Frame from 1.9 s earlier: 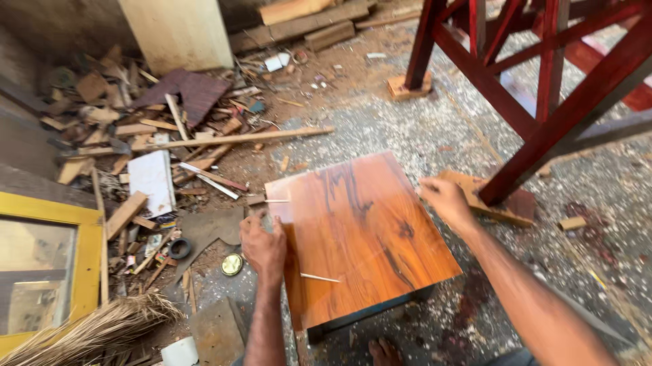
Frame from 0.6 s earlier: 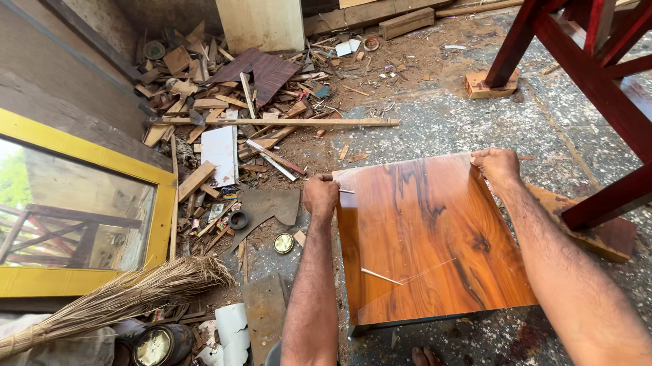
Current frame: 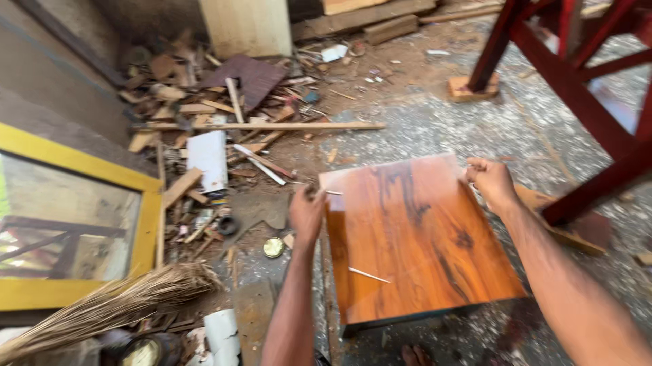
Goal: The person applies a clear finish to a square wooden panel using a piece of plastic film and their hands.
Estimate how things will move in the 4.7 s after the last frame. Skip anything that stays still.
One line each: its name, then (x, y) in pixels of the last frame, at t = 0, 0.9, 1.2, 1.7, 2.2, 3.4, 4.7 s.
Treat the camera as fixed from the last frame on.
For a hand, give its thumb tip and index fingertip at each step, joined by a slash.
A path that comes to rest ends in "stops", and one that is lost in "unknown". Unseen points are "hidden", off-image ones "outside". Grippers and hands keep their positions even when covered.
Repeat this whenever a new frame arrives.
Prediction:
left hand: (324, 191)/(313, 185) (342, 313)/(334, 312) (354, 314)/(334, 300) (410, 268)/(382, 236) (413, 268)/(377, 234) (416, 269)/(378, 233) (393, 237)/(361, 205)
right hand: (468, 172)/(467, 164) (517, 274)/(520, 273) (519, 276)/(531, 260) (409, 218)/(414, 189) (407, 213)/(407, 185) (426, 271)/(427, 229) (423, 245)/(426, 209)

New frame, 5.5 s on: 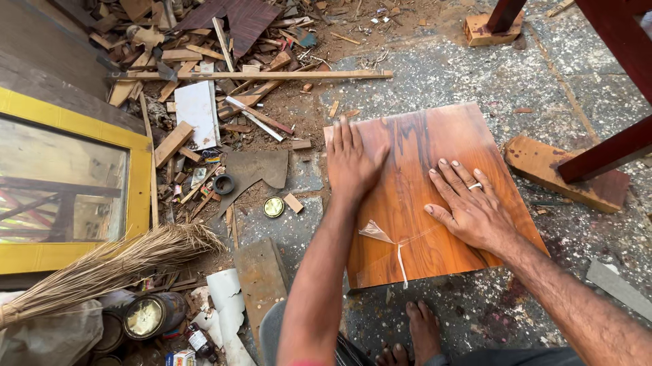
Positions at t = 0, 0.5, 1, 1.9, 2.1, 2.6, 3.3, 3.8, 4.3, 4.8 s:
glossy square wood-grain panel: (428, 191) (427, 196) (411, 189) (417, 184) (413, 189) (419, 187) (418, 191) (423, 201) (423, 198) (425, 206)
large clear plastic film piece: (377, 232) (377, 232) (377, 232) (377, 232) (377, 232) (377, 232) (377, 232) (373, 210) (384, 195) (380, 194)
left hand: (389, 145)/(350, 122) (386, 281)/(360, 256) (365, 267)/(359, 260) (373, 268)/(366, 260) (371, 268)/(365, 259) (375, 269)/(367, 260) (368, 270)/(361, 261) (364, 271)/(324, 244) (378, 216)/(350, 193) (376, 213)/(351, 195)
right hand: (431, 210)/(436, 172) (392, 240)/(390, 200) (321, 207)/(313, 170) (288, 152)/(281, 132) (305, 112)/(303, 104) (340, 131)/(348, 129) (365, 231)/(358, 205) (382, 215)/(387, 216) (410, 186)/(407, 188) (391, 190)/(399, 173)

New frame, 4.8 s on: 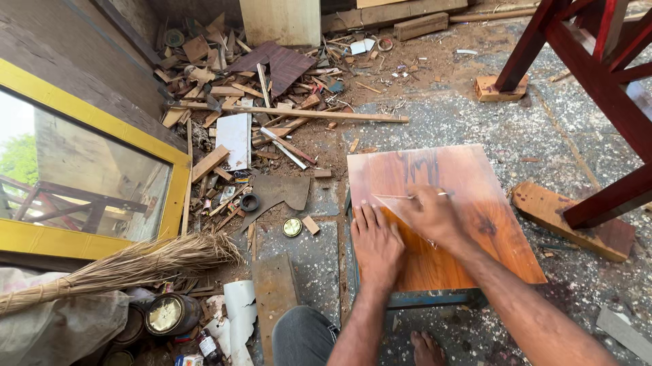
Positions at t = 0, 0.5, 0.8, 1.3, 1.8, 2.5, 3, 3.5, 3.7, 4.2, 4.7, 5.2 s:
glossy square wood-grain panel: (438, 213) (440, 211) (442, 210) (442, 211) (443, 213) (439, 218) (439, 211) (438, 216) (430, 221) (432, 215) (425, 221) (425, 220)
large clear plastic film piece: (397, 206) (390, 202) (407, 199) (446, 197) (445, 197) (429, 193) (430, 185) (421, 195) (419, 211) (421, 196) (426, 199) (429, 195)
left hand: (393, 220)/(371, 204) (383, 200)/(365, 182) (388, 202)/(364, 182) (388, 202)/(366, 183) (387, 202)/(366, 183) (377, 180)/(366, 165) (380, 176)/(366, 160) (380, 176)/(365, 159) (390, 179)/(375, 158) (392, 161)/(380, 146) (404, 161)/(400, 145) (414, 161)/(412, 148)
right hand: (407, 203)/(415, 188) (393, 198)/(404, 195) (421, 183)/(427, 185) (387, 182)/(396, 175) (387, 178)/(393, 177) (385, 169)/(392, 170) (381, 157)/(395, 159) (424, 147)/(433, 153) (396, 154)/(414, 159) (434, 157)/(435, 170) (418, 152)/(436, 161) (449, 170)/(449, 180)

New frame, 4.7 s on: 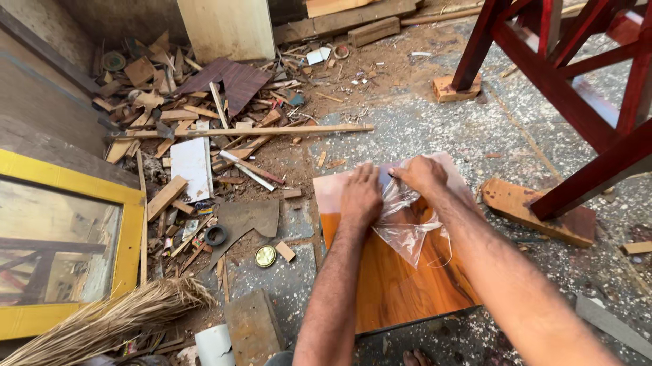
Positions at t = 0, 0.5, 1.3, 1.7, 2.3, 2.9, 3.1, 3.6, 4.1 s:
large clear plastic film piece: (405, 219) (408, 217) (411, 217) (411, 218) (419, 221) (409, 223) (406, 225) (431, 231) (457, 247)
left hand: (379, 181)/(373, 165) (388, 181)/(385, 167) (390, 178)/(386, 166) (394, 177)/(386, 164) (394, 175)/(385, 164) (389, 181)/(385, 165) (380, 172)/(384, 165) (390, 171)/(389, 173) (414, 193)/(401, 174)
right hand: (392, 170)/(410, 177) (424, 187)/(426, 197) (436, 176)/(436, 184) (432, 168)/(441, 181) (452, 231)/(460, 248) (403, 232)/(405, 189) (396, 219)/(387, 206) (460, 220)/(448, 219) (466, 215)/(470, 199)

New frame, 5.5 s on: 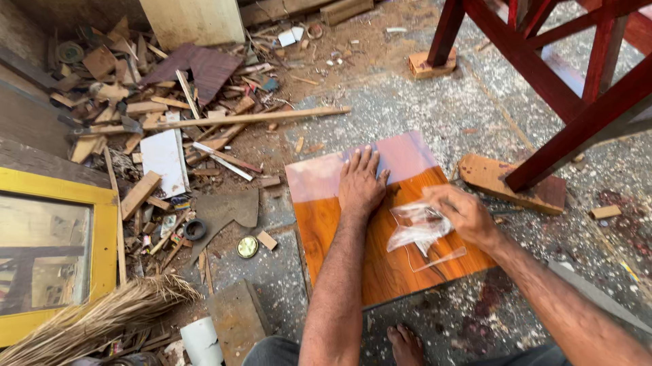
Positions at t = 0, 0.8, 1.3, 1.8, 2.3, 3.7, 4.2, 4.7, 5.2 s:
large clear plastic film piece: (420, 228) (454, 252) (445, 244) (445, 243) (455, 247) (410, 285) (471, 321) outside (565, 200)
left hand: (386, 170)/(375, 150) (406, 186)/(390, 163) (415, 196)/(402, 172) (415, 196)/(402, 172) (416, 196)/(402, 172) (419, 196)/(403, 170) (416, 198)/(406, 173) (418, 204)/(408, 185) (416, 271)/(414, 263)
right hand: (438, 199)/(429, 199) (481, 229)/(479, 209) (455, 201)/(458, 201) (456, 199)/(463, 204) (458, 211)/(458, 207) (423, 320)/(417, 316) (499, 336)/(488, 324) (390, 330)/(388, 322) (534, 251)/(536, 240)

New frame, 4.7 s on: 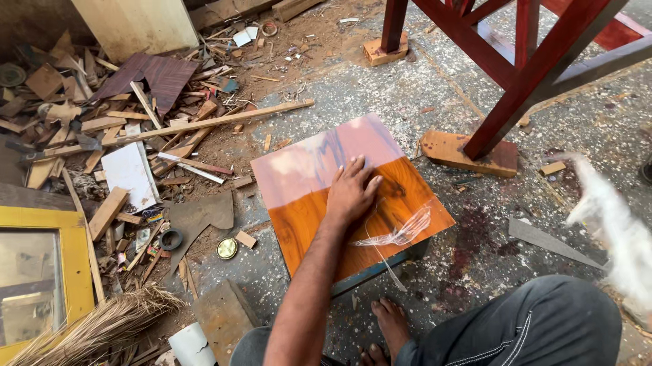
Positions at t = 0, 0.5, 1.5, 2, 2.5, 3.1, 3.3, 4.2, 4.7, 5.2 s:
large clear plastic film piece: (616, 229) (507, 160) (457, 250) stops
narrow clear plastic film strip: (405, 230) (407, 229) (400, 236) (388, 252) (390, 259) (390, 263) (415, 242) (502, 224) (548, 215) (533, 206)
left hand: (381, 180)/(371, 164) (383, 241)/(380, 234) (387, 267)/(382, 255) (353, 287)/(355, 276) (361, 275)/(349, 260) (359, 281)/(363, 275) (408, 296)/(406, 286) (382, 222)/(367, 206) (352, 206)/(352, 203) (331, 218)/(335, 206)
right hand: (373, 304)/(371, 298) (487, 211)/(489, 200) (401, 255)/(390, 251) (397, 255)/(390, 249) (402, 257)/(394, 252) (399, 262)/(390, 243) (396, 276)/(384, 259) (382, 305)/(380, 300) (540, 222)/(552, 210) (386, 199)/(379, 182)

